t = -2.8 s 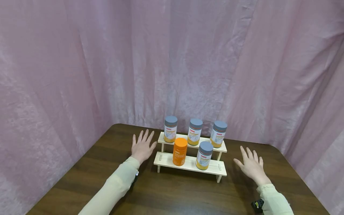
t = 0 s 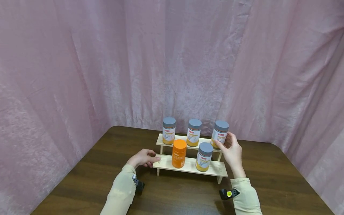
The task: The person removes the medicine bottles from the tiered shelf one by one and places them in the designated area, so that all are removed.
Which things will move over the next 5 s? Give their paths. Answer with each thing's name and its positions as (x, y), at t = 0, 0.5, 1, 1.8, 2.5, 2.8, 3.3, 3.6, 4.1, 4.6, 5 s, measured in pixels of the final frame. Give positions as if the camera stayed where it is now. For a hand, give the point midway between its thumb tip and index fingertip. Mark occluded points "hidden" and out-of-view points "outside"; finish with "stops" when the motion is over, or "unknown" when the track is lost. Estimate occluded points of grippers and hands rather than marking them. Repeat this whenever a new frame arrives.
gray-lidded medicine bottle with white and yellow label: (220, 134) (228, 134) (235, 135) (242, 138) (244, 142) (245, 143) (245, 146) (241, 150) (241, 155) stops
right hand: (219, 136) (228, 136) (234, 137) (241, 140) (243, 143) (243, 145) (242, 147) (240, 151) (240, 155) stops

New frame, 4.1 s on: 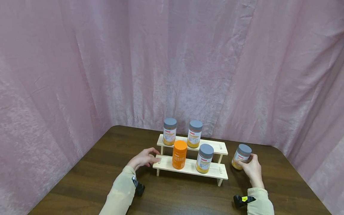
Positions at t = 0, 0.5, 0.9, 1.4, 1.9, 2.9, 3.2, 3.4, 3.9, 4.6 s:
right hand: (241, 157) (240, 158) (239, 156) (243, 147) (240, 143) (223, 138) (218, 139) (215, 139) (209, 136) (199, 130)

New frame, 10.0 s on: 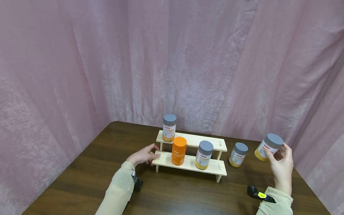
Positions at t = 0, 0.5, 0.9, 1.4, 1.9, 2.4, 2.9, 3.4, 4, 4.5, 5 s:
gray-lidded medicine bottle with white and yellow label: (269, 148) (269, 157) (268, 163) (260, 159) (257, 159) stops
right hand: (270, 145) (270, 155) (269, 160) (260, 157) (258, 157) (263, 152) (267, 148) (263, 142) (241, 139) (214, 140) (208, 135)

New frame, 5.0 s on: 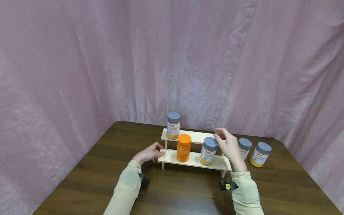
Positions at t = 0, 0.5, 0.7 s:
right hand: (212, 131) (194, 125) (187, 125)

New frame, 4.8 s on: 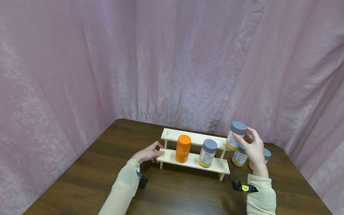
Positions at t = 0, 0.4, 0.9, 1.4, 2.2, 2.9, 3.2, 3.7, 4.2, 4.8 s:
gray-lidded medicine bottle with white and yellow label: (236, 136) (244, 139) (252, 141) (261, 143) (278, 150) (282, 167) (279, 168) (280, 168) (281, 167) (280, 164)
right hand: (237, 130) (244, 133) (253, 135) (262, 137) (279, 145) (283, 162) (281, 163) (283, 163) (284, 163) (283, 160)

